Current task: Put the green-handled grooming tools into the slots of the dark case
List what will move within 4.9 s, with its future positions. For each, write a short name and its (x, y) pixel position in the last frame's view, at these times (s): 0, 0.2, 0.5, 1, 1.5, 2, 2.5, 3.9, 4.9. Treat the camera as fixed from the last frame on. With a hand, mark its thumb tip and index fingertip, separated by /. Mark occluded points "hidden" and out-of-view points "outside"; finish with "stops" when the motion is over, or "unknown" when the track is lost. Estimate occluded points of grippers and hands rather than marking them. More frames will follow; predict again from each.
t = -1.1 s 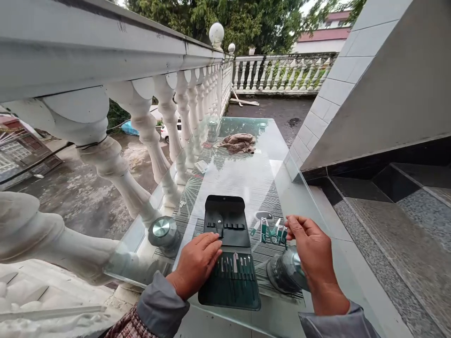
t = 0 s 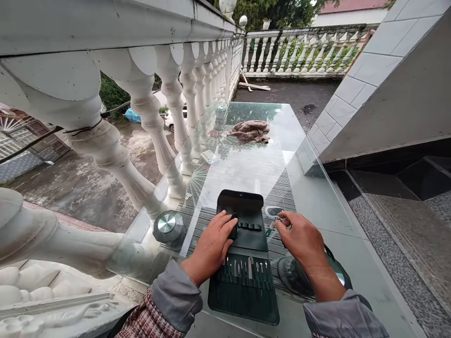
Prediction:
dark green manicure case: (242, 255) (243, 258) (246, 268) (247, 270) (246, 272) stops
green nail clipper: (284, 233) (282, 232) (272, 225) (240, 228) (237, 227) (236, 227) (238, 254) hidden hidden
left hand: (228, 240)/(239, 221) (228, 236)/(236, 216) (232, 239)/(238, 247) (235, 247)/(240, 255) (231, 243)/(237, 245) (233, 241)/(236, 245) (232, 240)/(237, 242) (241, 261)/(241, 261) (227, 259)/(239, 255)
right hand: (279, 221)/(278, 217) (284, 218)/(281, 212) (278, 216)/(278, 210) (245, 219)/(245, 217) (241, 228)/(235, 217) (239, 230)/(234, 219) (236, 234)/(231, 233) (277, 235)/(278, 240) (331, 225)/(330, 226)

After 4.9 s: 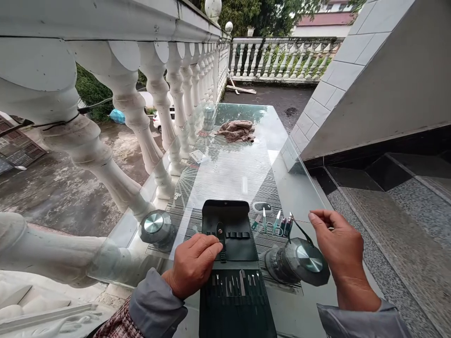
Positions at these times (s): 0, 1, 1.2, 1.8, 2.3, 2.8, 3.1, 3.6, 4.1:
green and silver nail clipper: (288, 226) (288, 234) (288, 234) (290, 238) (258, 229) (234, 225) (232, 233) (232, 237) (233, 239)
left hand: (214, 252)/(225, 248) (230, 266)/(225, 264) stops
right hand: (309, 214)/(309, 215) (289, 223)/(286, 222) (289, 225)/(287, 222) (292, 225)/(288, 219) (261, 217)/(261, 215) (237, 213)/(234, 213) (230, 219)/(227, 223) (232, 222)/(225, 224) (270, 215)/(268, 211)

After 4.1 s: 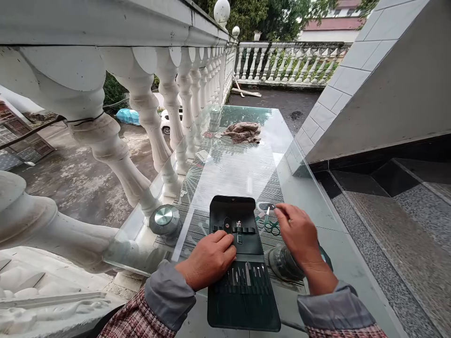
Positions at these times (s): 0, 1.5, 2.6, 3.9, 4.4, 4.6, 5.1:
large nail clipper with long lever: (297, 225) (297, 225) (295, 227) (253, 238) stops
small green-handled scissors: (276, 227) (276, 227) (276, 227) (276, 227) (276, 227) (277, 230) (285, 233)
right hand: (275, 211)/(273, 207) (245, 215)/(243, 220) (307, 233)/(308, 240) (266, 244)/(264, 247) (283, 230)/(277, 228) (278, 236)/(279, 240) (285, 241)/(285, 246)

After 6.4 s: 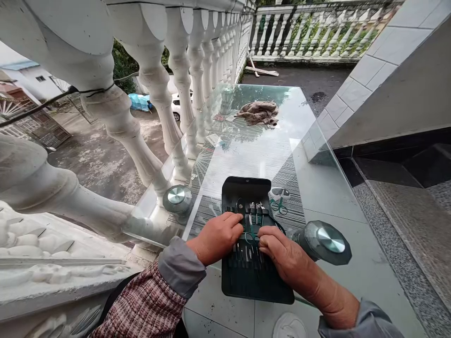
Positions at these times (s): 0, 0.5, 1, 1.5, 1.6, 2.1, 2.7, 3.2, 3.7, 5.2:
right hand: (265, 246)/(260, 252) (259, 244)/(254, 246) (257, 247)/(253, 246) (259, 246)/(253, 247) (258, 247)/(253, 248) (259, 248)/(254, 251) (254, 246)/(259, 253) (256, 244)/(257, 249) (255, 246)/(258, 252) (254, 240)/(249, 235)

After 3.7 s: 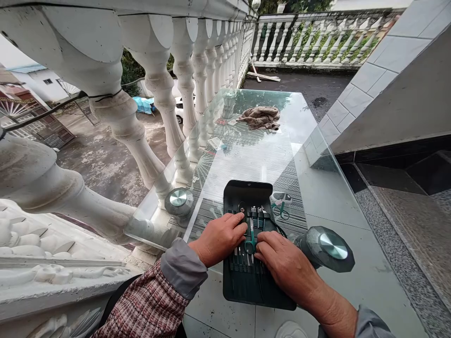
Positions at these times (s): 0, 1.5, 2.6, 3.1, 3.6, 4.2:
small green-handled scissors: (252, 240) (252, 229) stops
left hand: (244, 235)/(244, 229) (244, 232)/(244, 230) (245, 231)/(244, 231) (244, 231)/(245, 230) (229, 215)/(238, 212) (232, 218)/(237, 213)
right hand: (257, 250)/(260, 256) (256, 244)/(250, 239) (268, 235)/(273, 243) (293, 216)/(292, 213) (282, 215)/(283, 219) (292, 214)/(291, 218)

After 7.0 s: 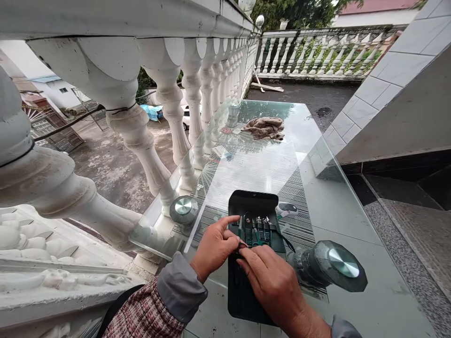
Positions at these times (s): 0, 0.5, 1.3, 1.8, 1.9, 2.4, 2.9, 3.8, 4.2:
left hand: (239, 241)/(241, 219) (230, 226)/(235, 223) (233, 230)/(239, 232) (234, 230)/(238, 233) (234, 230)/(238, 233) (235, 231)/(239, 233) (238, 231)/(240, 226) (234, 251)/(233, 249) (235, 247)/(233, 247)
right hand: (244, 258)/(241, 257) (246, 262)/(246, 271) (267, 236)/(264, 235) (288, 220)/(281, 213) (289, 221)/(284, 216) (293, 226)/(297, 231) (287, 226)/(281, 224) (267, 246)/(257, 242) (264, 246)/(254, 243)

